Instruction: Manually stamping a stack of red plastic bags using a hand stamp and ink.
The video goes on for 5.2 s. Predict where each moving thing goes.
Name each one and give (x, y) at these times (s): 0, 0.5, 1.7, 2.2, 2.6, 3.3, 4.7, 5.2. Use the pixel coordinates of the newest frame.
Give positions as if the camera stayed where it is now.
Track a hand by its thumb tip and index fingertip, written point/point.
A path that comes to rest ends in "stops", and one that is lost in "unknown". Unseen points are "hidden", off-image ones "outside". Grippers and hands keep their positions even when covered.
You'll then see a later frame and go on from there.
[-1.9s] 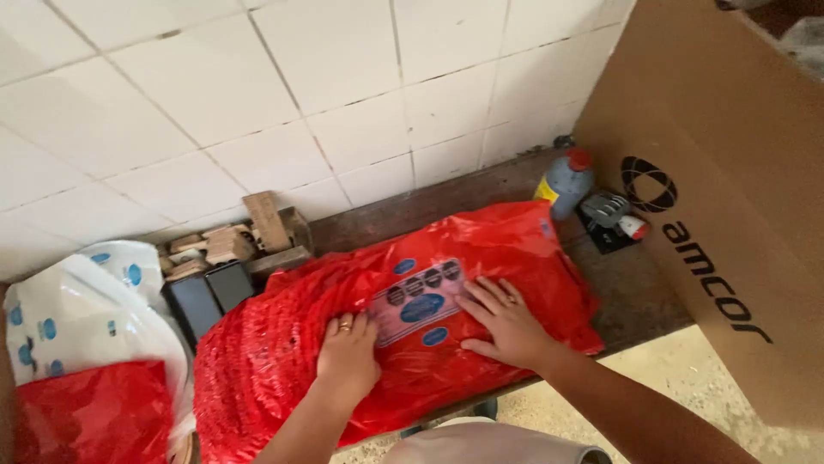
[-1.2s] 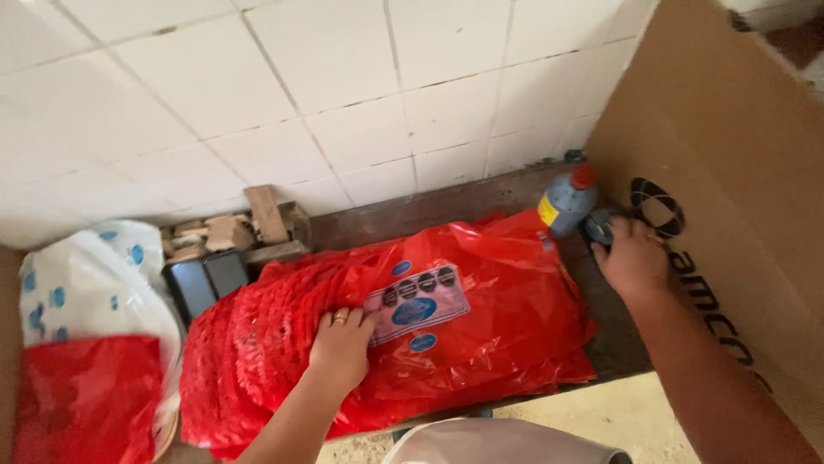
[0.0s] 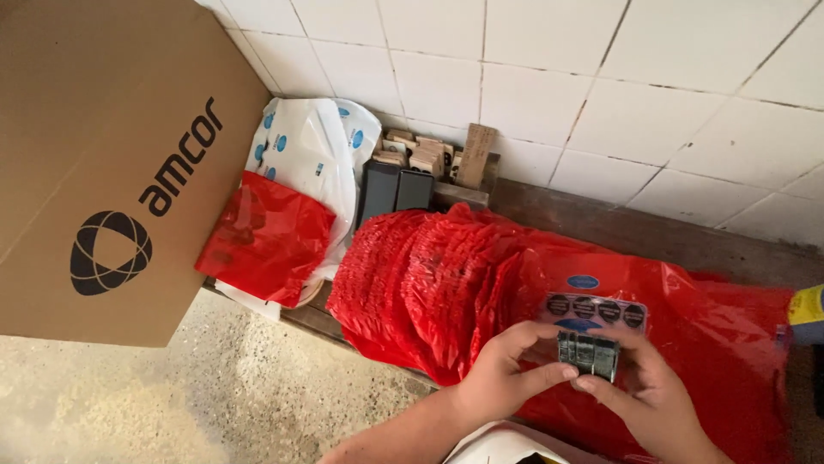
gray hand stamp: (587, 354) (543, 334) (551, 345) (554, 350) (553, 350) (545, 367) (558, 373) (560, 366)
left hand: (569, 371)/(568, 340) (530, 352)/(531, 317) (535, 358)/(548, 332) (533, 361)/(549, 337) (542, 376)/(551, 337) (547, 366)/(541, 345) (554, 391)/(553, 360) (545, 382)/(549, 366)
right hand: (584, 383)/(592, 334) (555, 365)/(561, 320) (557, 384)/(569, 336) (558, 388)/(570, 337) (559, 385)/(568, 336) (559, 388)/(555, 371) (557, 407)/(562, 368) (566, 405)/(572, 351)

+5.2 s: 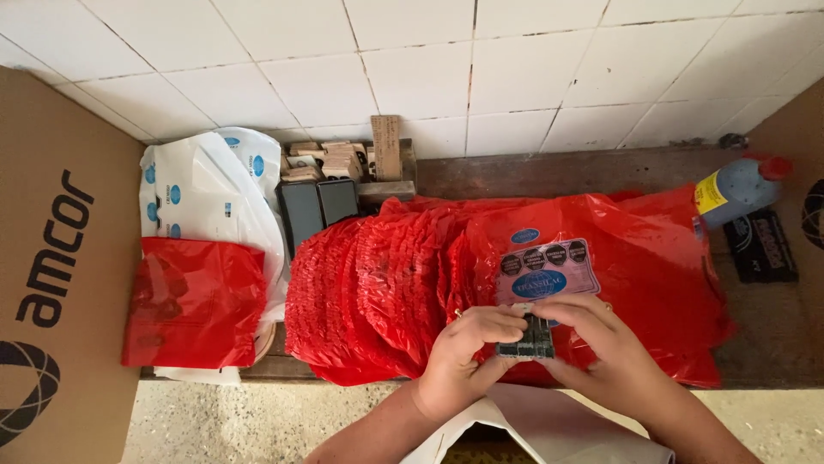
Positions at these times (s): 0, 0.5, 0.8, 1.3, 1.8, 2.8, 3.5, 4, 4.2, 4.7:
right hand: (544, 361)/(534, 310) (530, 367)/(527, 331) (526, 363)/(527, 338) (527, 355)/(525, 341) (531, 362)/(529, 338) (541, 372)/(542, 303) (550, 373)/(546, 314) (551, 363)/(549, 337) (550, 354)/(551, 339) (562, 338)/(549, 332)

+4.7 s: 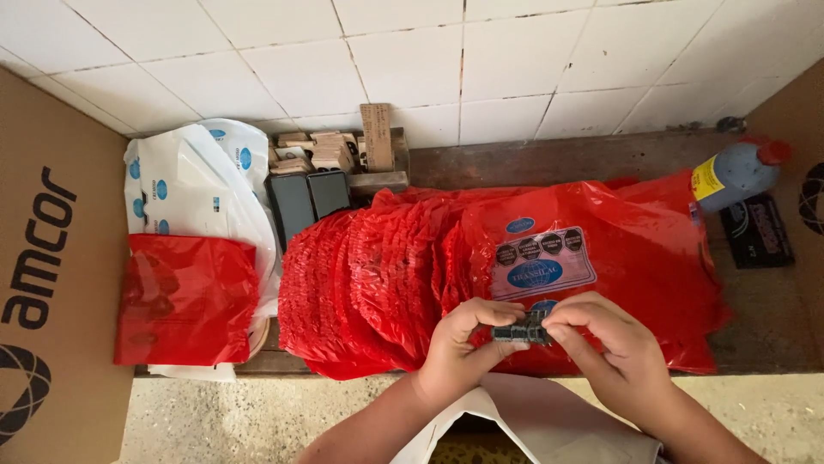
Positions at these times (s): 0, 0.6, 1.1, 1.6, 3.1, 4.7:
gray hand stamp: (523, 330) (520, 323) (518, 321) (519, 321) (519, 318) (556, 262)
left hand: (523, 348)/(510, 322) (515, 341)/(508, 326) (507, 332)/(511, 326) (518, 339)/(511, 328) (519, 334)/(514, 320) (254, 347)/(243, 342)
right hand: (557, 330)/(544, 325) (549, 339)/(538, 327) (548, 335)/(536, 321) (549, 334)/(538, 321) (541, 327)/(533, 325) (563, 286)/(564, 262)

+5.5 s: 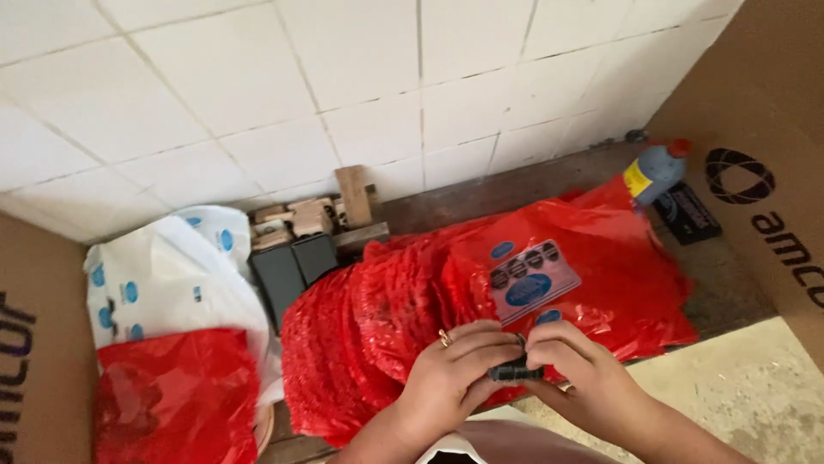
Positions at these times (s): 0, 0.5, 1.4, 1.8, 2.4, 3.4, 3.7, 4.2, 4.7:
gray hand stamp: (514, 365) (596, 322) (617, 299) (620, 308) (621, 303) (622, 304) (620, 303) (621, 297) (611, 297)
left hand: (511, 375)/(520, 348) (596, 332)/(606, 311) (627, 312)/(623, 286) (624, 313)/(621, 291) (618, 310)/(624, 288) (623, 314)/(622, 288) (624, 315)/(622, 289) (622, 316)/(616, 293) (591, 314)/(599, 302)
right hand: (525, 384)/(530, 368) (614, 342)/(623, 336) (640, 307)/(633, 293) (641, 293)/(640, 296) (627, 310)/(628, 290) (634, 318)/(621, 290) (631, 320)/(619, 292) stops

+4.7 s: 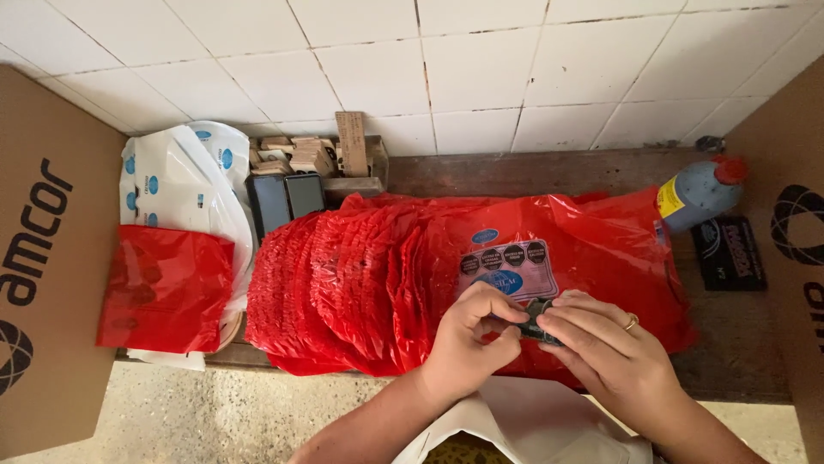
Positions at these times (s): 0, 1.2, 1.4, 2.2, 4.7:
gray hand stamp: (538, 321) (536, 324) (537, 324) (566, 351) (579, 276)
left hand: (515, 330)/(522, 321) (515, 329)/(520, 322) (520, 330)/(519, 323) (539, 344)/(521, 342) (294, 322)/(263, 316)
right hand: (548, 347)/(541, 319) (545, 348)/(538, 322) (544, 349)/(538, 323) (564, 365)/(563, 339) (585, 225)/(577, 218)

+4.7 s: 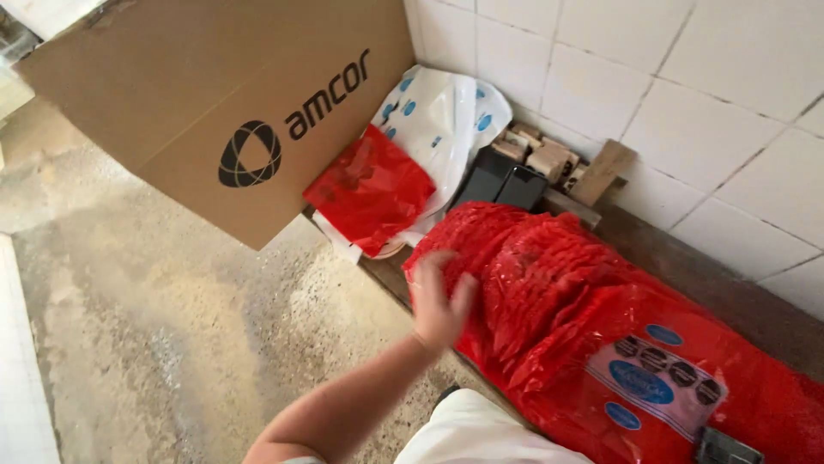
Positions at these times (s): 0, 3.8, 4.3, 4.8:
bunch of white printed bags with a red plastic sheet: (402, 160) (415, 153) (428, 136) (402, 129)
left hand: (472, 285)/(453, 263) (348, 196)/(341, 181) (423, 203)/(428, 193) (338, 152)/(334, 141)

